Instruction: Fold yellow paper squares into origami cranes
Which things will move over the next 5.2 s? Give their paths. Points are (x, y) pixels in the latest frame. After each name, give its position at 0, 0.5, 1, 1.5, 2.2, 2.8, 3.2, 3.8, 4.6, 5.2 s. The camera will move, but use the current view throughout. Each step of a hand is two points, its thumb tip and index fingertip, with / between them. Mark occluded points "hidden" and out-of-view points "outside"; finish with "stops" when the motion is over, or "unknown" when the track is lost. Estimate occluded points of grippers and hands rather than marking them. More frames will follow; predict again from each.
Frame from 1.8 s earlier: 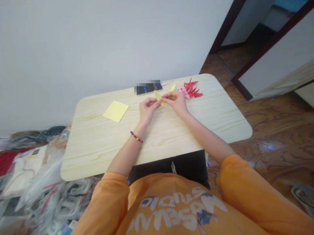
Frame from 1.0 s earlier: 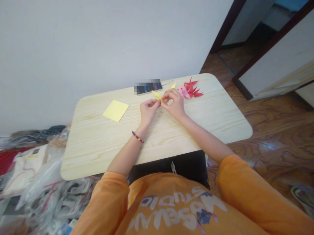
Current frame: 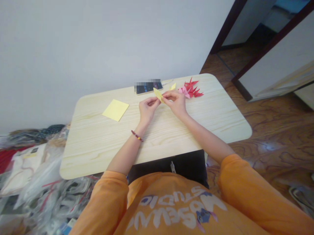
left hand: (162, 100)/(161, 99) (159, 100)/(157, 100) (161, 99)/(158, 99) (160, 98)/(158, 97) (159, 98)/(155, 95) (163, 103)/(160, 98) (164, 103)/(160, 97) (163, 101)/(160, 100) (157, 96)/(159, 98) (161, 99)/(156, 94)

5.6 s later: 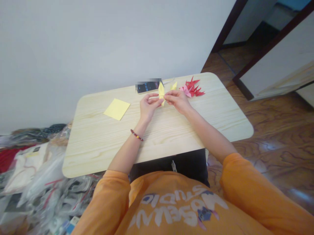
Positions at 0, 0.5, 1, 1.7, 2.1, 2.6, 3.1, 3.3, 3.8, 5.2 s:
yellow origami crane: (161, 93) (162, 94) (161, 97) (162, 100) (162, 98) stops

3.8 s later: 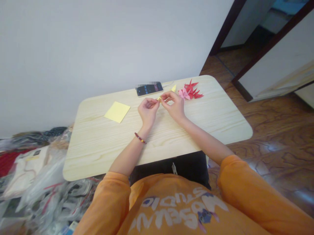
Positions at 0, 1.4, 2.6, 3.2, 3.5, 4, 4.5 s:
left hand: (160, 100)/(155, 102) (161, 101)/(156, 101) (164, 103)/(159, 99) (161, 100)/(154, 98) (159, 99)/(149, 100) (161, 102)/(157, 99) (158, 102)/(155, 99)
right hand: (160, 99)/(161, 98) (160, 99)/(160, 101) (160, 101)/(164, 100) (160, 101)/(165, 96) (159, 106)/(163, 99) (158, 108)/(161, 106) (160, 104)/(160, 100)

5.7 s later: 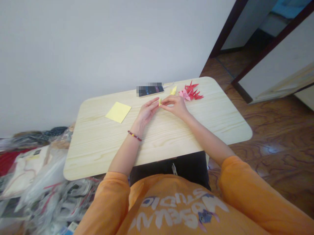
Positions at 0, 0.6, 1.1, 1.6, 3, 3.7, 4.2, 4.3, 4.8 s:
left hand: (159, 103)/(159, 98) (159, 103)/(158, 99) (160, 102)/(155, 98) (160, 103)/(154, 99) (160, 103)/(156, 101) (159, 103)/(157, 100) (158, 102)/(157, 98) (156, 102)/(155, 98) (154, 99)/(154, 98)
right hand: (159, 106)/(161, 105) (160, 106)/(160, 105) (160, 106)/(160, 105) (161, 102)/(162, 104) (161, 100)/(162, 100) (164, 101)/(164, 101) (166, 101)/(164, 98) (167, 99)/(166, 97) (168, 96)/(169, 93)

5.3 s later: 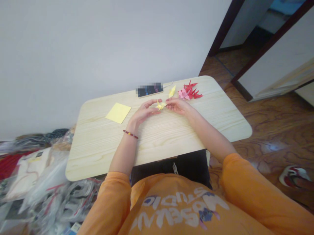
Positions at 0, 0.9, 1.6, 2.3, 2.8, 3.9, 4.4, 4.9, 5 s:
left hand: (161, 110)/(162, 102) (161, 108)/(160, 109) (163, 112)/(161, 110) (162, 110)/(160, 109) (163, 109)/(160, 108) (161, 105)/(159, 106) (162, 104)/(159, 106) (159, 102)/(157, 104) (159, 102)/(157, 104)
right hand: (166, 103)/(167, 100) (161, 104)/(159, 102) (162, 106)/(164, 106) (163, 105)/(162, 107) (163, 107)/(163, 107) (160, 105)/(165, 101) (160, 104)/(167, 100) (160, 104)/(164, 101) (160, 103)/(162, 103)

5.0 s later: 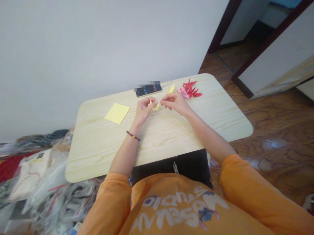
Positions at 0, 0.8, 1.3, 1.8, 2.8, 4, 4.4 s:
yellow origami crane: (155, 106) (157, 108) (158, 104) (169, 92) (162, 102) (164, 106) (163, 106)
left hand: (158, 101)/(156, 103) (160, 103)/(157, 98) (155, 98)/(153, 93) (159, 102)/(155, 96) (161, 101)/(158, 97) (160, 102)/(159, 105) (158, 102)/(158, 105)
right hand: (159, 103)/(161, 103) (160, 103)/(162, 103) (161, 101)/(163, 101) (174, 90)/(175, 90) (161, 102)/(160, 95) (161, 104)/(162, 104) (160, 105)/(161, 105)

